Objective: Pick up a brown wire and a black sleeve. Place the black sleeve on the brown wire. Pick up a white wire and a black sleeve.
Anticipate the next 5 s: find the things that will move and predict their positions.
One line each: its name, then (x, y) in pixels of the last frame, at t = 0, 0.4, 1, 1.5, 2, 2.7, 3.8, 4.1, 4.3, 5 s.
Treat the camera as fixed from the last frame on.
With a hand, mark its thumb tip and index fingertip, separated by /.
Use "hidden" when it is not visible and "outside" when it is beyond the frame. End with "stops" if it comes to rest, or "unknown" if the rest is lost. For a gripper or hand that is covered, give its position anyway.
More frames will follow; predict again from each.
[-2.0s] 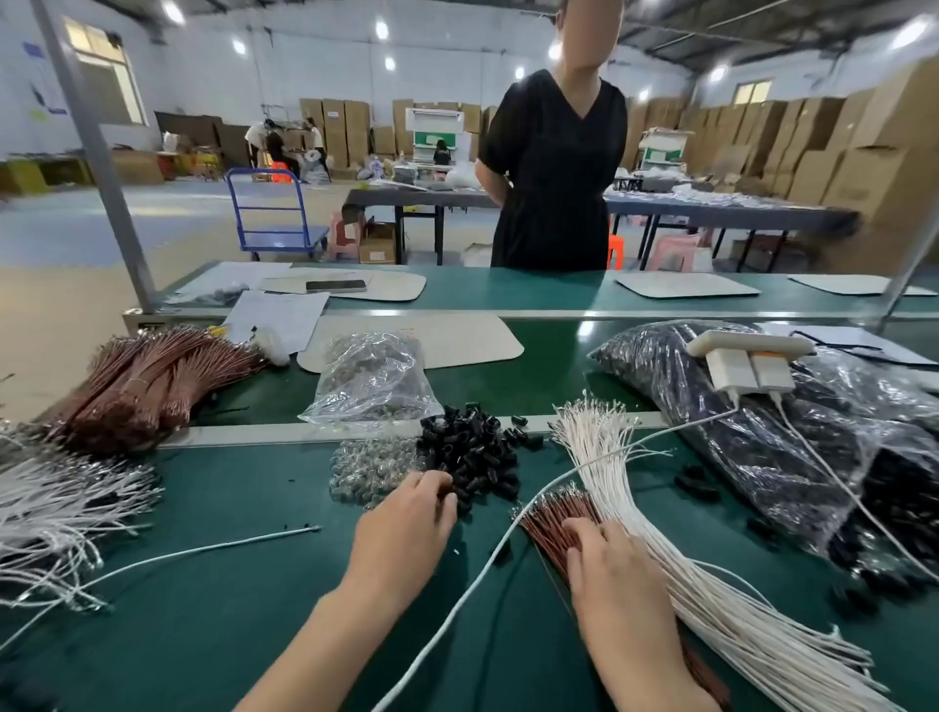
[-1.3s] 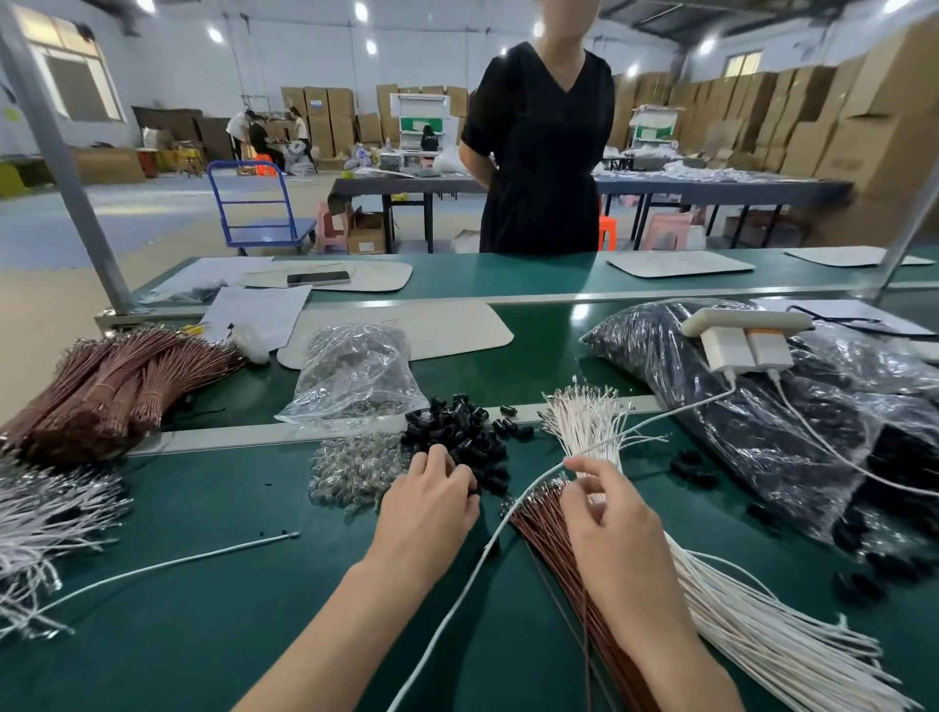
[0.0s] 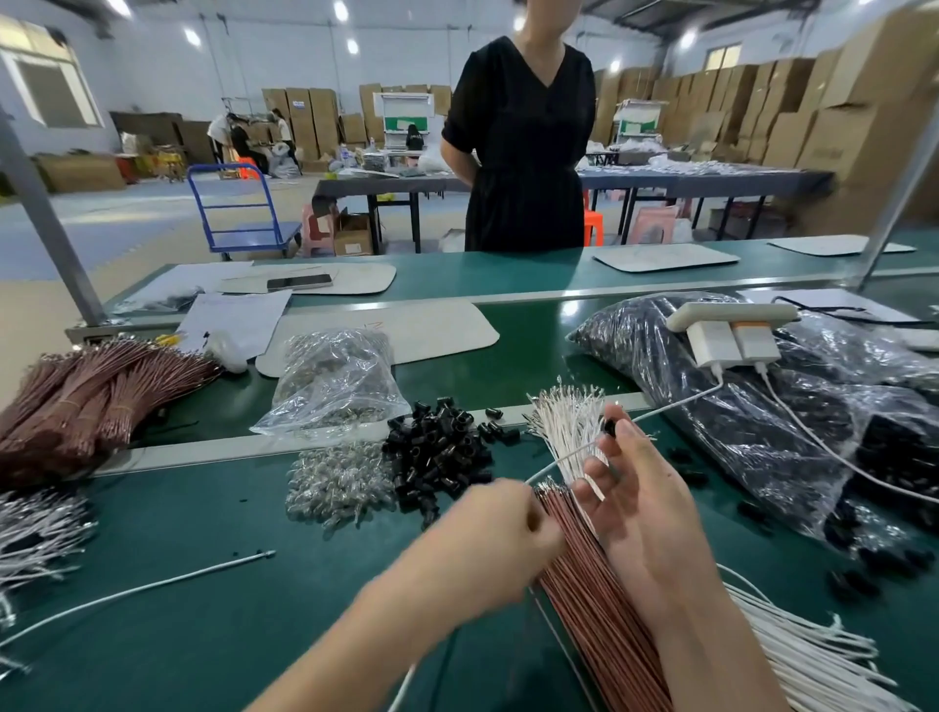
brown wire: (549, 517) (332, 482) (320, 502) (330, 504) (397, 487) (478, 475) (850, 444) (898, 444) outside (668, 451)
black sleeve: (609, 427) (462, 453) (476, 458) (450, 472) (452, 471) (443, 487) (785, 436) (821, 434) (900, 397) (643, 452)
white wire: hidden hidden hidden hidden hidden hidden hidden (681, 555) (703, 520) (592, 149)
left hand: (549, 516)/(530, 543) (331, 484)/(346, 475) (338, 500)/(350, 494) (353, 501)/(363, 496) (352, 500)/(362, 492) (376, 513)/(385, 501) (657, 541)/(687, 542) (659, 520)/(672, 529) (685, 488)/(679, 489) (545, 91)/(558, 101)
right hand: (614, 428)/(592, 409) (466, 467)/(453, 433) (474, 473)/(467, 436) (448, 484)/(442, 452) (449, 483)/(447, 447) (441, 500)/(440, 470) (777, 439)/(788, 404) (818, 439)/(830, 402) (884, 409)/(914, 364) (647, 463)/(639, 426)

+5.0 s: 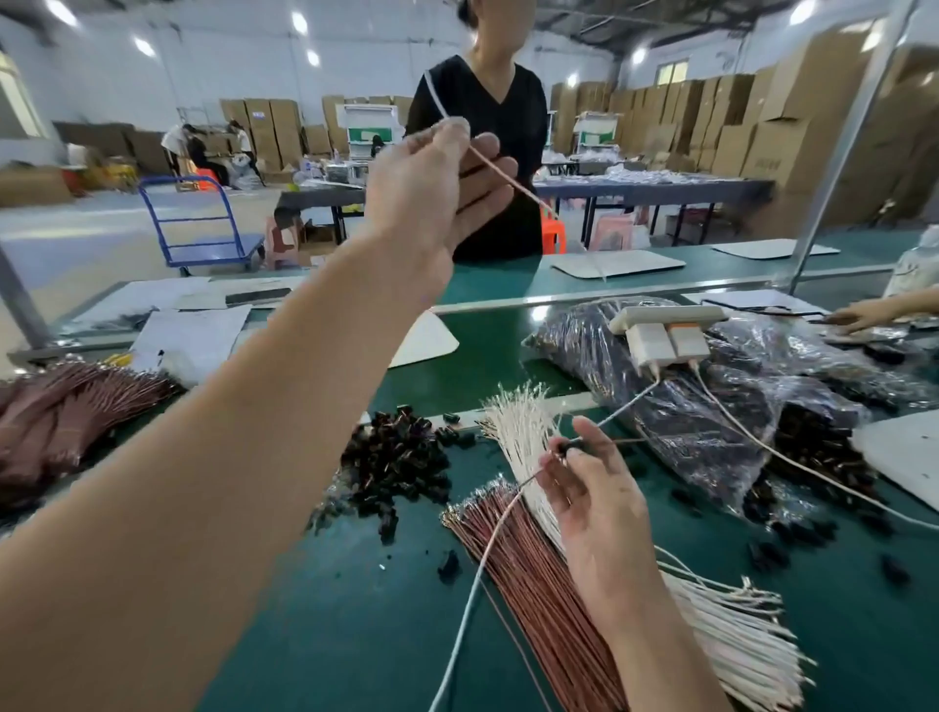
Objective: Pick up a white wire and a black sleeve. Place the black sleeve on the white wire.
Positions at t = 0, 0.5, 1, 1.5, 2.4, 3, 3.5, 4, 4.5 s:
brown wire: (590, 443) (476, 427) (433, 457) (419, 461) (429, 462) (429, 462) (425, 463) (405, 469) (411, 471)
black sleeve: (569, 446) (456, 435) (410, 471) (397, 478) (411, 476) (415, 476) (412, 475) (390, 488) (391, 489)
white wire: (506, 176) (333, 449) (246, 574) (242, 582) (179, 610) (184, 608) (182, 609) (186, 613) (199, 616)
left hand: (459, 127)/(474, 134) (334, 463)/(331, 466) (300, 579)/(290, 574) (372, 534)/(380, 488) (335, 530)/(348, 529) (348, 536)/(359, 534) (346, 539)/(358, 541) (343, 533)/(352, 535) (345, 538)/(354, 531)
right hand: (571, 455)/(566, 423) (445, 448)/(441, 412) (403, 482)/(396, 446) (388, 487)/(378, 457) (401, 486)/(405, 466) (400, 487)/(401, 466) (416, 479)/(402, 452) (396, 491)/(380, 469) (398, 493)/(381, 472)

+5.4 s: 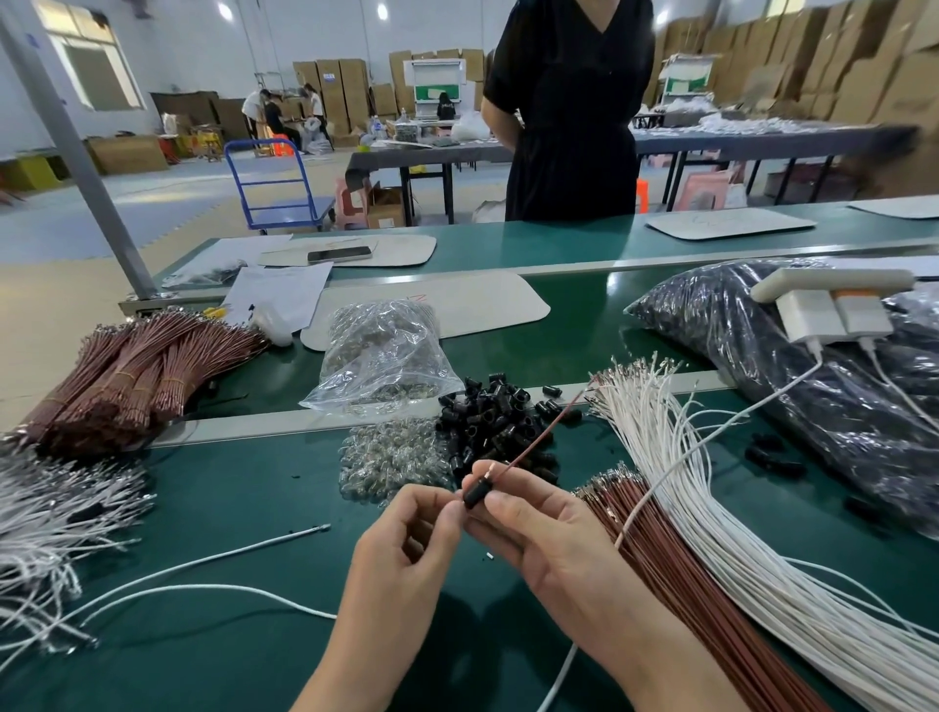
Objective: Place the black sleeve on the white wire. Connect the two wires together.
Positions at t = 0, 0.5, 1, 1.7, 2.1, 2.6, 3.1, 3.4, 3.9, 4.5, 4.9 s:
brown wire: (516, 461) (515, 454) (515, 453) (530, 456) (539, 454) (570, 438) (565, 450) (568, 463) (577, 466) (588, 468) (584, 456)
black sleeve: (477, 492) (481, 493) (473, 494) (489, 489) (502, 479) (528, 458) (511, 470) (481, 498) (509, 493) (520, 489) (521, 484)
white wire: (311, 611) (335, 567) (426, 537) (515, 457) (556, 407) (581, 376) (566, 381) (556, 377) (573, 376) (586, 375) (560, 370)
left hand: (461, 510)/(469, 515) (463, 520)/(462, 516) (462, 524)/(458, 517) (464, 523)/(456, 523) (454, 524)/(454, 521) (459, 517)/(472, 523) (446, 502)/(458, 510) (456, 509)/(474, 512) (460, 515)/(466, 508) (456, 512)/(468, 522) (465, 514)/(477, 536)
right hand: (483, 499)/(466, 470) (491, 496)/(475, 465) (484, 495)/(469, 462) (501, 497)/(482, 462) (512, 485)/(499, 449) (539, 466)/(525, 432) (520, 480)/(506, 450) (475, 511)/(470, 481) (485, 508)/(497, 484) (495, 502)/(506, 479) (489, 502)/(503, 472)

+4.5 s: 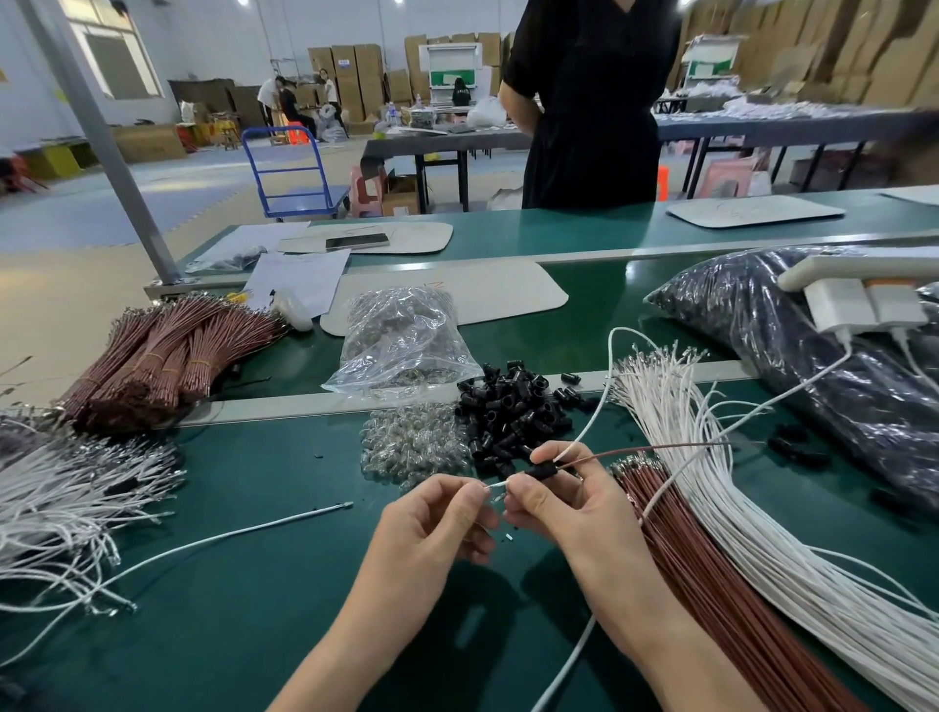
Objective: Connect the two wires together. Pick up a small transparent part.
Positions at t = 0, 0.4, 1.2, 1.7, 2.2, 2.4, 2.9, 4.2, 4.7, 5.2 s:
brown wire: (610, 452) (606, 441) (583, 428) (601, 423) (602, 437) (604, 438) (610, 441) (599, 441) (607, 440) (628, 452)
black sleeve: (541, 471) (543, 467) (539, 469) (536, 469) (537, 471) (537, 470) (538, 470) (536, 473) (541, 475) (566, 464)
white wire: (610, 360) (584, 355) (577, 355) (574, 357) (579, 355) (580, 357) (582, 356) (580, 355) (584, 356) (610, 356)
left hand: (478, 492)/(489, 504) (486, 495)/(497, 517) (486, 496)/(494, 516) (490, 498)/(499, 515) (486, 498)/(499, 516) (486, 496)/(498, 512) (484, 495)/(497, 513) (482, 497)/(493, 513) (483, 497)/(494, 507) (431, 462)/(426, 456)
right hand: (517, 484)/(527, 461) (510, 483)/(525, 455) (499, 487)/(516, 448) (504, 487)/(516, 445) (504, 489)/(513, 438) (500, 493)/(506, 441) (500, 494)/(506, 443) (495, 490)/(484, 491) (497, 493)/(485, 489) (525, 471)/(507, 472)

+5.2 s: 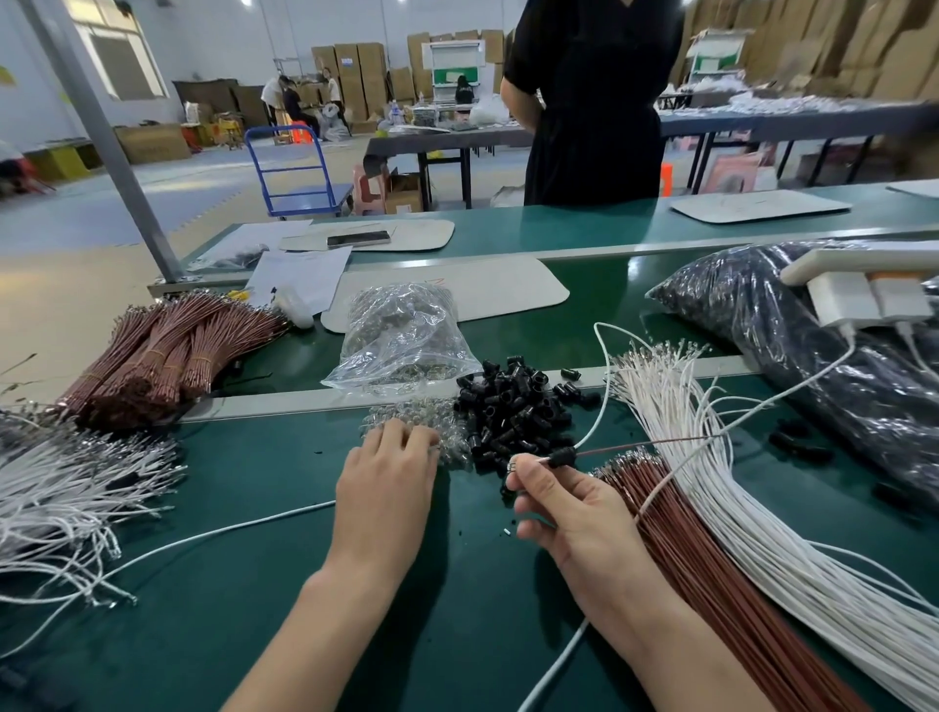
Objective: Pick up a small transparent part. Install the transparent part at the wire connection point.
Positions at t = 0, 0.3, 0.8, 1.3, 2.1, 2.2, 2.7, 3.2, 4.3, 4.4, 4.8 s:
brown wire: (622, 446) (618, 448) (598, 445) (605, 446) (599, 441) (604, 440) (610, 441) (591, 446) (576, 445) (574, 448) (576, 457)
black sleeve: (560, 458) (560, 456) (548, 454) (549, 455) (547, 456) (547, 456) (541, 461) (534, 468) (490, 474) stops
white wire: (605, 349) (592, 352) (575, 353) (579, 353) (580, 353) (578, 355) (570, 361) (556, 376) (546, 392) stops
small transparent part: hidden (481, 467) (483, 463) (483, 468) (483, 477) (484, 477) (484, 481) (483, 485) (464, 483) stops
left hand: (429, 457)/(424, 451) (475, 475)/(489, 452) (469, 472)/(487, 455) (468, 475)/(487, 458) (471, 485)/(486, 472) (472, 487)/(487, 472) (476, 487)/(490, 468) (485, 498)/(489, 479) (477, 491)/(477, 477) stops
right hand: (519, 465)/(502, 466) (521, 464)/(504, 464) (508, 460)/(490, 462) (508, 461)/(489, 462) (506, 466)/(485, 459) (504, 468)/(485, 462) (493, 470)/(476, 465) (494, 481)/(478, 480) (505, 465)/(471, 461) (506, 468)/(469, 464) (501, 470)/(467, 472)

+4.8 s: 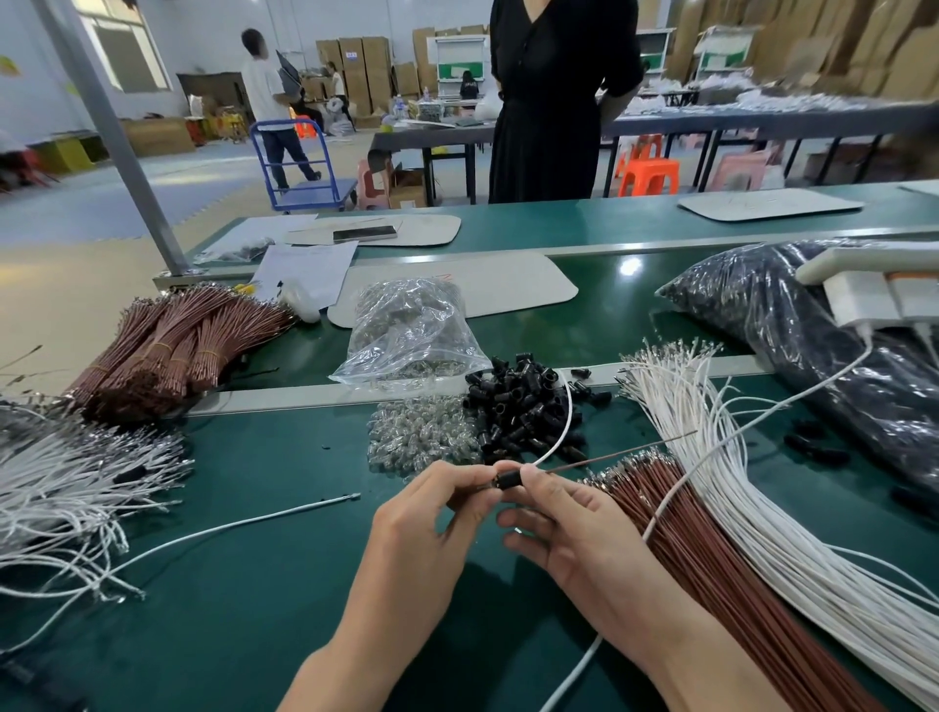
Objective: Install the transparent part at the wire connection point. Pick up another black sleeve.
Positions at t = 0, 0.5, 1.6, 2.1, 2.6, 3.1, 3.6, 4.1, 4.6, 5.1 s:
brown wire: (599, 458) (610, 476) (605, 467) (574, 470) (383, 416) (497, 240) (559, 330) (579, 324) stops
black sleeve: (508, 479) (497, 473) (465, 489) (429, 474) (249, 431) (411, 277) (471, 310) (510, 331) stops
white wire: (569, 391) (574, 391) (600, 413) (593, 412) (458, 409) (550, 211) (598, 315) (646, 315) stops
left hand: (496, 491)/(502, 475) (488, 481)/(487, 455) (486, 489)/(461, 524) (454, 459)/(456, 498) (224, 428)/(251, 417) (435, 251)/(438, 261) (501, 322)/(499, 326) (458, 363)/(462, 351) (492, 497)/(492, 478) (622, 481)/(667, 446)
right hand: (522, 470)/(487, 472) (525, 466)/(515, 466) (511, 483)/(509, 489) (537, 460)/(538, 460) (490, 406)/(483, 392) (605, 184)/(601, 185) (616, 289)/(620, 294) (571, 309)/(556, 303) (556, 476)/(537, 447) (697, 455)/(674, 415)

